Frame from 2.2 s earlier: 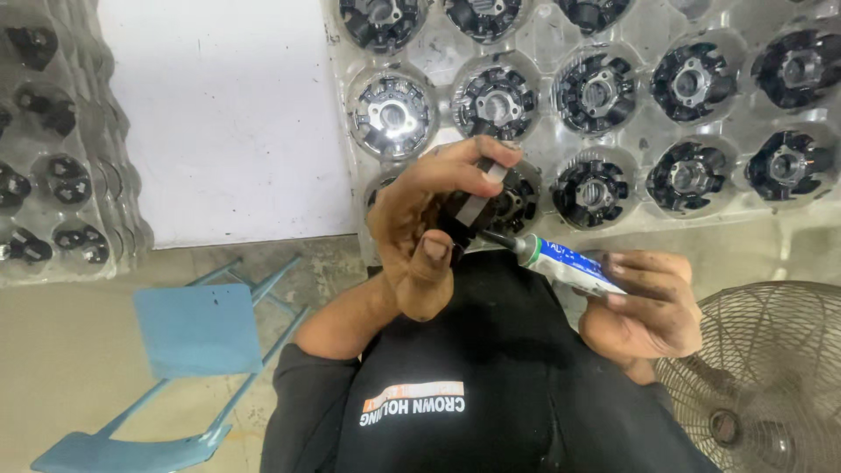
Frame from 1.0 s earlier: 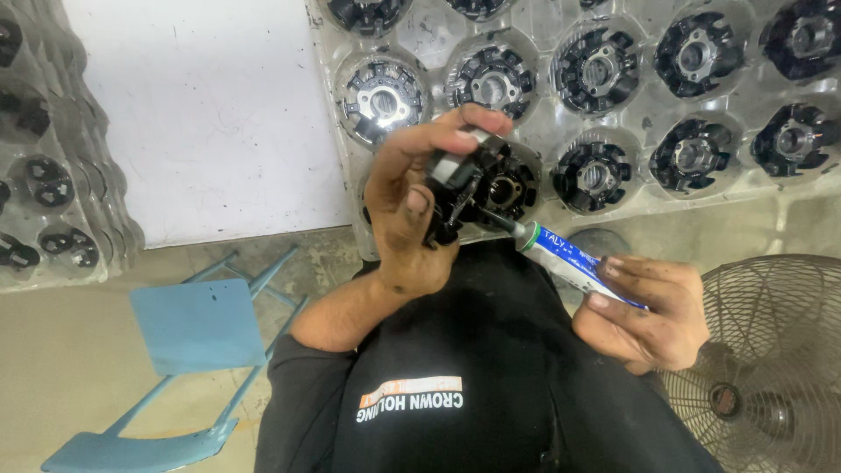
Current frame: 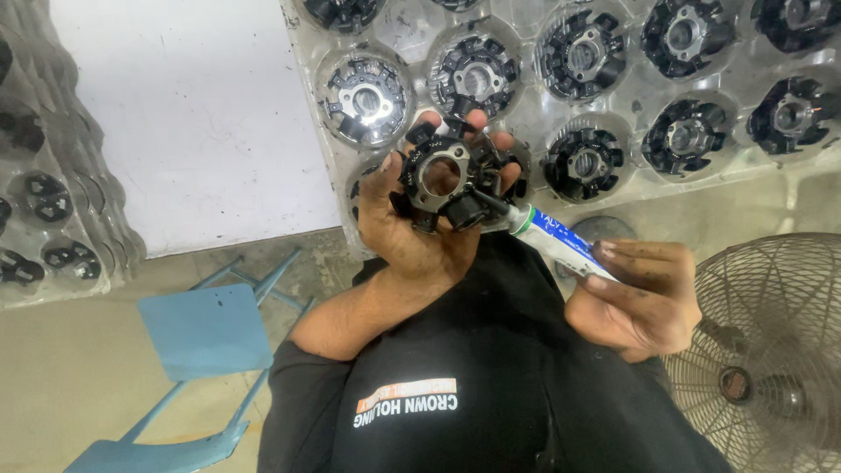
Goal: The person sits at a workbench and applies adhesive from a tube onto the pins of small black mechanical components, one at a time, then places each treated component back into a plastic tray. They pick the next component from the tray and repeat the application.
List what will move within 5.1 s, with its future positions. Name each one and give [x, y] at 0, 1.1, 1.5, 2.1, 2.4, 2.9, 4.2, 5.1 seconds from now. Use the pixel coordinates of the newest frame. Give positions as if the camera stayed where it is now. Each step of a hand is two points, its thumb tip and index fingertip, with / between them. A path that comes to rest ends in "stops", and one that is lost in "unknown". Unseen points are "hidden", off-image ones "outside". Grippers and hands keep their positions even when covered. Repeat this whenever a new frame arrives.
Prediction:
blue and white adhesive tube: [557, 242] [695, 265] [690, 265] [716, 238] [692, 233] [573, 252] [562, 270] [565, 268]
black ring-shaped stator: [582, 55] [582, 55] [582, 55] [584, 57] [538, 180] [456, 202] [473, 206] [467, 195]
right hand: [585, 257]/[603, 274] [709, 281]/[738, 308] [706, 284]/[736, 309] [725, 274]/[761, 270] [688, 266]/[725, 260] [620, 277]/[626, 287] [585, 289]/[605, 307] [592, 294]/[611, 305]

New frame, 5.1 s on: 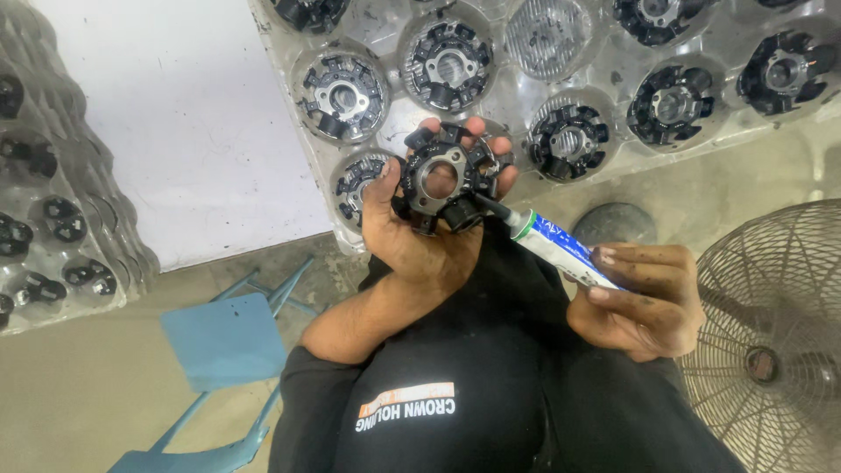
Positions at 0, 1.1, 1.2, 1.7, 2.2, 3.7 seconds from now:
blue and white adhesive tube: [557, 248] [769, 234] [781, 232] [819, 193] [630, 268] [563, 311]
black ring-shaped stator: [444, 180] [566, 36] [565, 35] [556, 34] stops
black ring-shaped stator: [661, 12] [661, 12] [661, 12] [666, 75] [501, 204] [457, 278]
left hand: [385, 163]/[437, 124] [538, 27]/outside [578, 28]/[591, 0] [664, 108]/[643, 67] [476, 240]/[490, 140] [423, 303]/[456, 243]
right hand: [587, 273]/[606, 283] [796, 243]/[838, 275] [810, 240]/outside [824, 217]/outside [645, 291]/[690, 300] [594, 322]/[603, 340]

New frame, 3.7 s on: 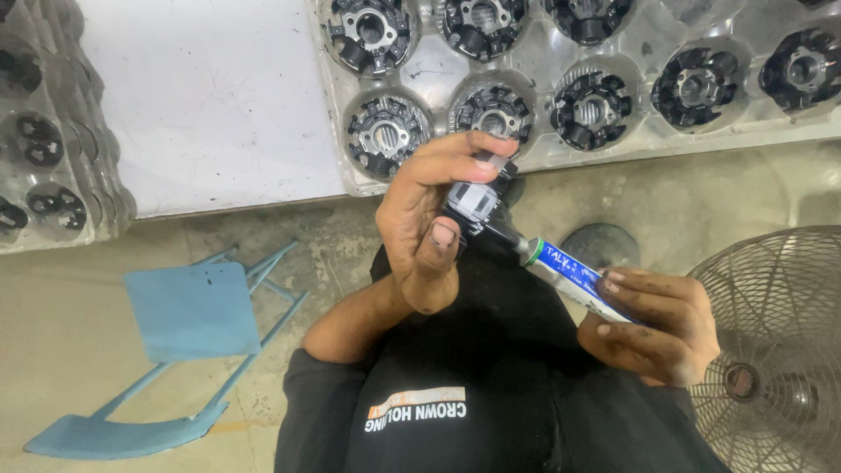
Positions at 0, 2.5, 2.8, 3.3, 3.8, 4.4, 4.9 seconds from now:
blue and white adhesive tube: [570, 276] [783, 243] [781, 245] [764, 268] [754, 261] [802, 261] [780, 255]
black ring-shaped stator: [476, 208] outside outside stops
black ring-shaped stator: [591, 110] [591, 110] [601, 114] [574, 111] [578, 118] [588, 114] [595, 111]
black ring-shaped stator: [696, 88] [696, 88] [696, 88] [696, 88] [696, 88] [699, 94] [702, 196]
left hand: [440, 223]/[478, 173] [713, 2]/outside [585, 133]/[573, 120] [569, 164]/[563, 115] [553, 175]/[566, 129] [658, 128]/[664, 96] [679, 246]/[683, 179]
right hand: [603, 287]/[610, 308] [787, 243]/[833, 291] [790, 248]/[837, 290] [769, 281]/[805, 316] [765, 273]/[805, 309] [810, 277]/[836, 312] [771, 278]/[814, 292]

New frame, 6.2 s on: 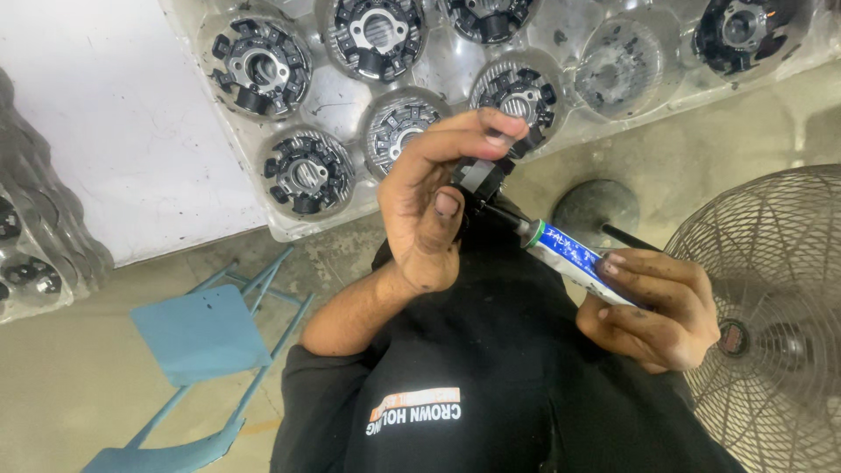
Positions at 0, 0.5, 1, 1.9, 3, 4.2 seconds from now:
blue and white adhesive tube: [570, 259] [567, 255] [572, 250] [611, 287] outside [723, 236]
black ring-shaped stator: [478, 187] [448, 180] [449, 177] [466, 160] [632, 66] [632, 66]
black ring-shaped stator: [742, 29] [742, 29] [742, 29] hidden [735, 38] [735, 201]
left hand: [444, 200]/[488, 155] [396, 184]/[440, 144] [391, 163]/[444, 134] [395, 126]/[458, 103] [738, 95]/[715, 37] [724, 249]/[713, 160]
right hand: [586, 266]/[616, 299] [594, 263]/[619, 295] [593, 261]/[621, 297] [609, 333]/[658, 330] outside [780, 261]/[768, 268]

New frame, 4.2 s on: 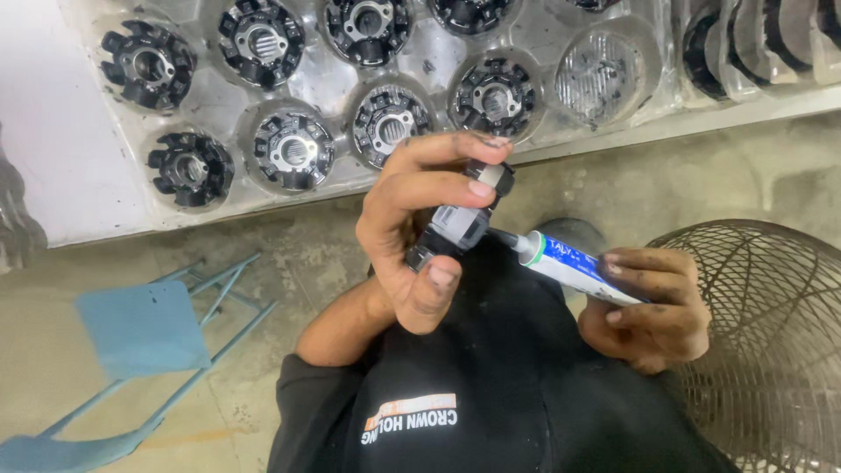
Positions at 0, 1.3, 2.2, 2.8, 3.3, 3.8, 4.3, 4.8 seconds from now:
blue and white adhesive tube: [570, 269] [555, 274] [564, 273] [618, 281] [718, 292] [736, 278] [637, 277] [587, 265]
black ring-shaped stator: [460, 219] [435, 205] [454, 201] [488, 131] [621, 87] [600, 77] stops
black ring-shaped stator: [594, 3] hidden hidden hidden hidden [584, 20] [528, 132] [514, 186]
left hand: [445, 263]/[475, 183] [387, 205]/[432, 165] [396, 176]/[451, 148] [426, 104]/[489, 91] [596, 66]/[602, 45] [612, 28]/[580, 14] [495, 165]/[506, 59] [505, 218]/[527, 158]
right hand: [611, 298]/[610, 305] [589, 283]/[610, 323] [594, 287]/[620, 321] [640, 283]/[671, 326] [728, 302]/[746, 345] [739, 295]/[759, 331] [679, 295]/[706, 303] [602, 289]/[639, 302]

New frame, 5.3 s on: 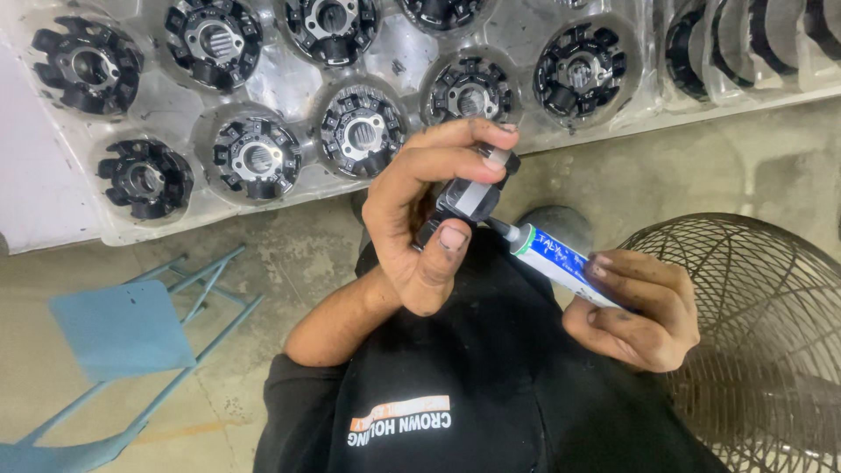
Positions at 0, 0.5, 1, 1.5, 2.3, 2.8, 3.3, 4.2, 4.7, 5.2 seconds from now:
blue and white adhesive tube: [557, 263] [563, 270] [571, 262] [572, 261] [637, 264] [633, 258] [689, 247] [558, 253] [546, 258] [548, 259]
black ring-shaped stator: [465, 200] [462, 194] [466, 192] [463, 187] [479, 43] outside outside outside outside hidden
black ring-shaped stator: hidden hidden hidden hidden hidden hidden outside [449, 199] [450, 201] [452, 192]
left hand: [458, 229]/[484, 163] [434, 216]/[463, 155] [403, 177]/[459, 140] [404, 168]/[462, 138] outside unknown
right hand: [577, 274]/[608, 304] [578, 283]/[610, 313] [584, 281]/[615, 307] [600, 275]/[626, 308] [648, 273]/[670, 316] [644, 266]/[665, 306] [693, 256]/[721, 293] [594, 257]/[611, 290] [578, 268]/[602, 299] [580, 273]/[607, 307]

